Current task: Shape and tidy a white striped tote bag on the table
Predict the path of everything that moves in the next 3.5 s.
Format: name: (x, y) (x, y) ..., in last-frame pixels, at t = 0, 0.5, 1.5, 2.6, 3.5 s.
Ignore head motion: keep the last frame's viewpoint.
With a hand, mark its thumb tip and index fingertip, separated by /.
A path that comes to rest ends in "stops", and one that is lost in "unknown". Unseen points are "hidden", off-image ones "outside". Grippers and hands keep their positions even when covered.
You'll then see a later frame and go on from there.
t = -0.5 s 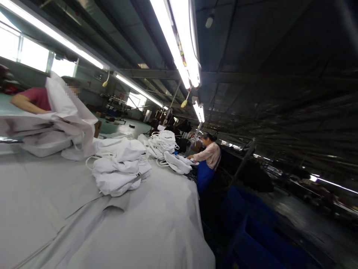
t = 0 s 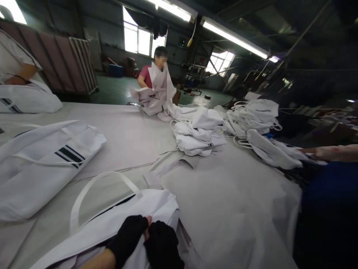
white striped tote bag: (120, 232) (127, 258) outside (125, 266) outside
left hand: (144, 214)/(145, 229) (160, 239)/(152, 227) outside outside unknown
right hand: (151, 231)/(149, 225) (188, 200)/(186, 203) (196, 198)/(194, 200) (159, 192)/(161, 177) outside

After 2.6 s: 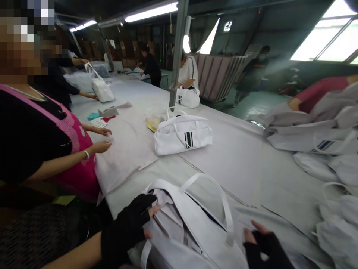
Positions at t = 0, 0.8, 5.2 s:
white striped tote bag: (187, 232) (171, 214) (155, 202)
right hand: (243, 230)/(253, 222) (172, 208)/(169, 203) (153, 190)/(152, 191)

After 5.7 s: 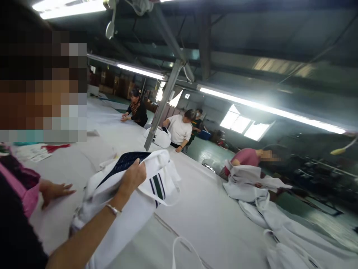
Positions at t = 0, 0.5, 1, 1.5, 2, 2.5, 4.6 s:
left hand: (143, 168)/(143, 169) outside outside outside outside outside outside

